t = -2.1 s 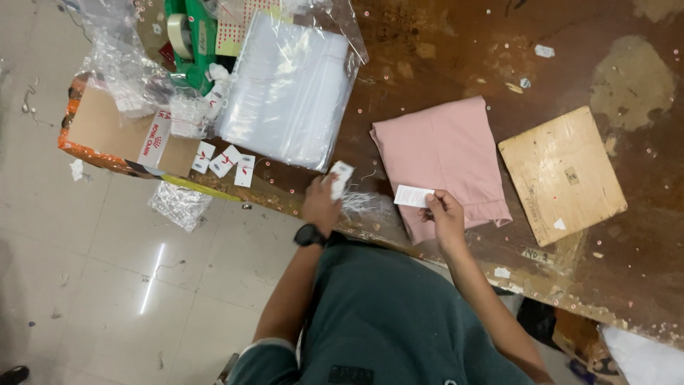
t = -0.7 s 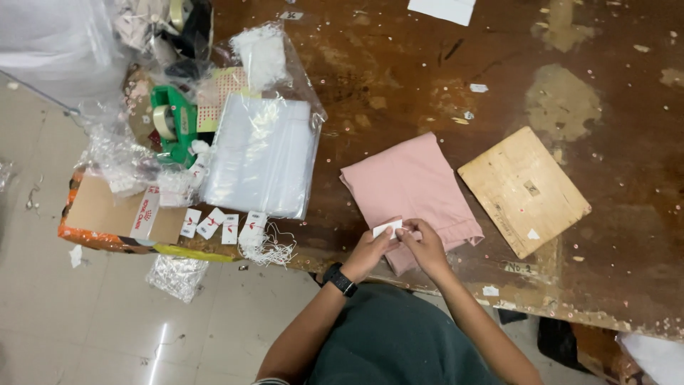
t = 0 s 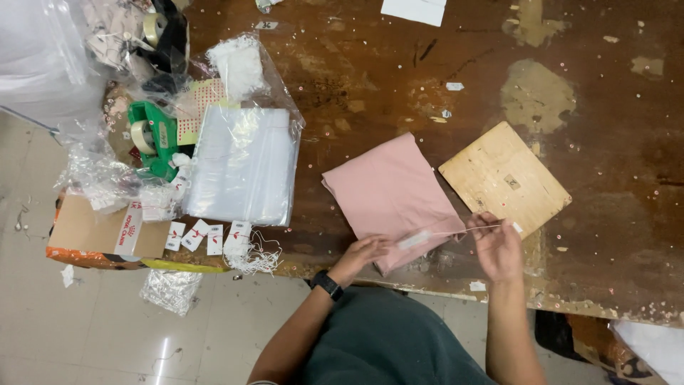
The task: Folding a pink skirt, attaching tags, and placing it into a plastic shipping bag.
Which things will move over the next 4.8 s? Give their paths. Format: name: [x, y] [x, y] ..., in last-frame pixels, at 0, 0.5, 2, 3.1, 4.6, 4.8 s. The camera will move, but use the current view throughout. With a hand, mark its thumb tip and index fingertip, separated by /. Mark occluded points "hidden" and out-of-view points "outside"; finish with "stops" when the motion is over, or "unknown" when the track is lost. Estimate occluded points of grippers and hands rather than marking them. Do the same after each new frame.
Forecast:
pink skirt: [393, 200] [391, 202] [362, 197] stops
white hang tag with string: [415, 240] [453, 252] hidden [445, 267] stops
left hand: [379, 237]/[385, 234] [372, 236]/[366, 234] [403, 252]/[409, 241] [402, 241]/[405, 239] [400, 241]/[409, 230] [402, 240]/[409, 231]
right hand: [505, 219]/[491, 220] [465, 222]/[463, 222] [414, 238]/[409, 240] [413, 238]/[408, 241] stops

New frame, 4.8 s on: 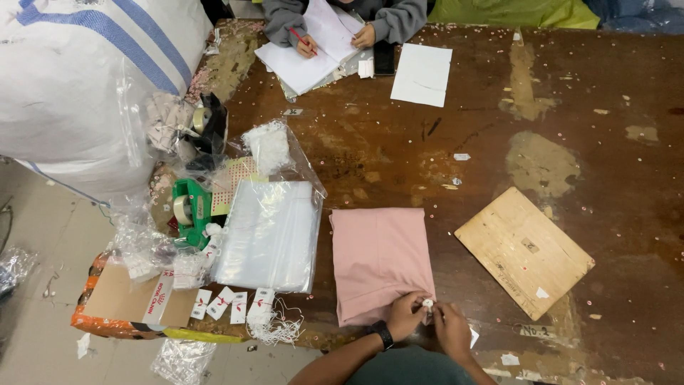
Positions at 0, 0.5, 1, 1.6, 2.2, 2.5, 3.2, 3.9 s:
white hang tag with string: [471, 336] [472, 336] [468, 334] [469, 333] [450, 316] [447, 316] [448, 313] [433, 314]
left hand: [425, 308]/[430, 297] [425, 307]/[432, 298] [425, 307]/[428, 298] [422, 312]/[430, 303] [391, 317]/[395, 317] [412, 316]/[408, 315] [420, 289]/[420, 271] [426, 302]/[434, 283]
right hand: [435, 311]/[433, 308] [435, 309]/[431, 308] [429, 312]/[425, 311] [437, 328]/[432, 309] [453, 342]/[446, 336] [460, 331]/[463, 331] [440, 330]/[436, 319] [442, 304]/[444, 297]

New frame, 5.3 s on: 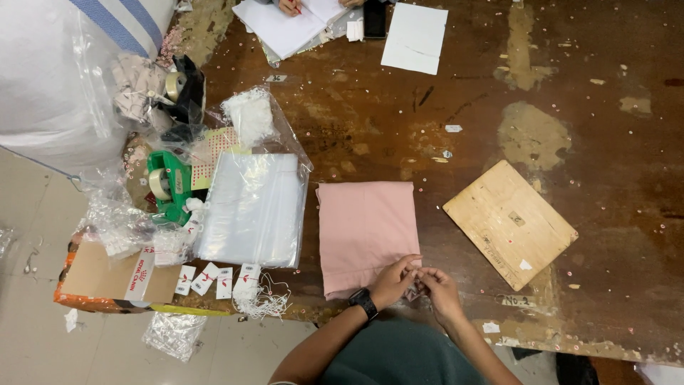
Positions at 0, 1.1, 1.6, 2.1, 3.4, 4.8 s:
pink skirt: [369, 238] [369, 238] [369, 238] [369, 238] [369, 238] [399, 224]
white hang tag with string: [415, 290] [414, 288] [413, 289] [412, 290] [419, 282] [395, 239]
left hand: [415, 272]/[421, 257] [413, 270]/[419, 255] [414, 270]/[424, 259] [416, 269]/[422, 258] [411, 269]/[416, 260] [349, 242]/[342, 234]
right hand: [420, 274]/[417, 272] [422, 272]/[420, 269] [420, 270]/[419, 277] [421, 270]/[417, 276] [411, 292]/[420, 275] [432, 244]/[441, 243]

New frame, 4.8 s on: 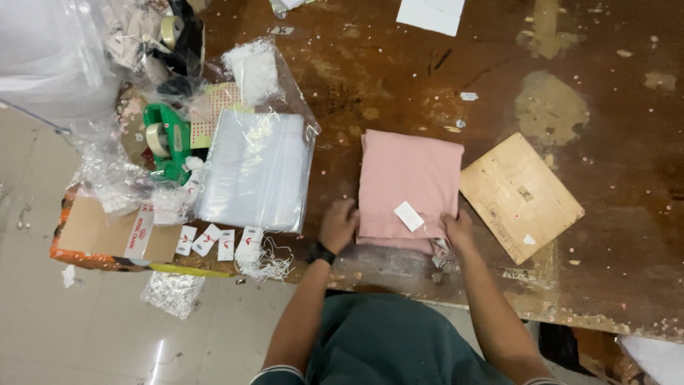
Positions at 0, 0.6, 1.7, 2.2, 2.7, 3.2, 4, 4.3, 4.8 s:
clear plastic bag with white lettering: hidden [258, 166] [192, 101] [382, 116] [388, 175] [381, 185] [390, 183] [395, 177] [421, 181]
left hand: [357, 208]/[350, 200] [268, 184]/[265, 182] [193, 129]/[170, 124] [399, 188]/[397, 183] [416, 221]/[408, 213] [420, 219]/[412, 223] [429, 221]/[421, 224] [429, 206]/[421, 211] [435, 225]/[423, 227]
right hand: [441, 215]/[448, 215] [436, 210]/[443, 218] [438, 201]/[450, 197] [419, 192]/[411, 180] [412, 219]/[407, 222] [427, 215]/[418, 223] [438, 215]/[431, 212] [418, 225]/[409, 224] [471, 189]/[472, 181]

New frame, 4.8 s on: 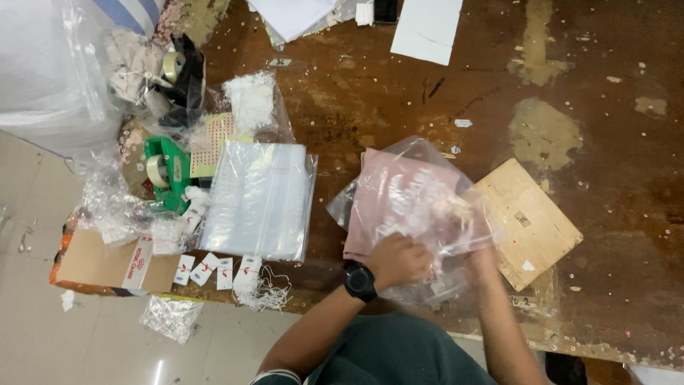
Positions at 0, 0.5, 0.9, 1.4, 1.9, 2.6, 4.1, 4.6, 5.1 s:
pink skirt: [401, 211] [401, 211] [401, 211] [401, 211] [401, 211] [401, 211] [459, 251] [438, 267] [425, 259]
clear plastic bag with white lettering: [415, 214] [438, 222] [465, 237] [416, 202] [380, 180] [366, 157] [374, 165] [375, 160] [428, 193]
left hand: [429, 259]/[417, 261] [460, 302]/[450, 302] [470, 349]/[456, 343] [415, 294]/[399, 293] [379, 264]/[382, 257] [348, 240]/[343, 235] [437, 301]/[440, 277] [342, 204]/[347, 194] [377, 227]/[393, 218]
right hand: [464, 222]/[465, 212] [434, 239]/[447, 210] [506, 181]/[473, 177] [447, 168]/[428, 153] [425, 174]/[400, 157] [370, 267]/[367, 262] [435, 269]/[440, 270] [446, 309]/[452, 308] [443, 306]/[448, 301]

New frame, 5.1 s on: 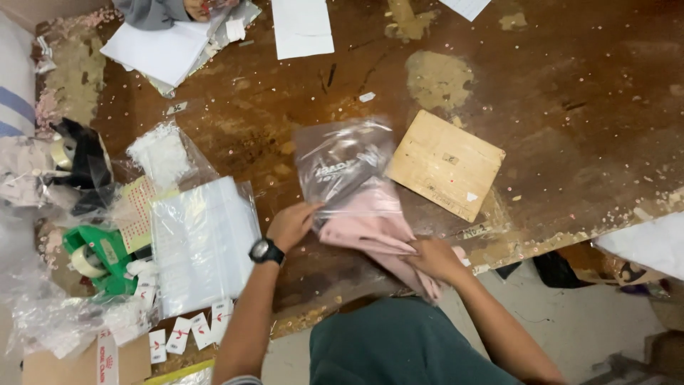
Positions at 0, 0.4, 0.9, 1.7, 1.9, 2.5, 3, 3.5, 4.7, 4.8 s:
pink skirt: [374, 229] [383, 213] [367, 185] [363, 184] [366, 185] [349, 179] [352, 182] [354, 184] [349, 201] [348, 192]
white hang tag with string: [362, 221] [362, 221] [362, 221] [373, 206] [386, 207] [371, 194] [378, 194] [379, 195] hidden hidden
clear plastic bag with white lettering: [344, 169] [373, 197] [370, 186] [366, 186] [369, 187] [354, 186] [358, 188] [360, 189] [355, 208] [355, 199]
left hand: [317, 219]/[328, 205] [437, 278]/[443, 252] [392, 248]/[398, 239] [374, 253]/[379, 235] [374, 263]/[381, 242] [348, 250]/[339, 246] [375, 263]/[380, 274] [377, 259]/[381, 271] [358, 211]/[353, 190] [357, 207]/[353, 186]
right hand: [401, 262]/[406, 256] [403, 245]/[405, 248] [377, 212]/[389, 193] [369, 213]/[373, 202] [384, 227]/[394, 214] [397, 234]/[411, 215] [379, 260]/[379, 266] [384, 254]/[386, 257] [360, 224]/[360, 201] [359, 220]/[359, 198]

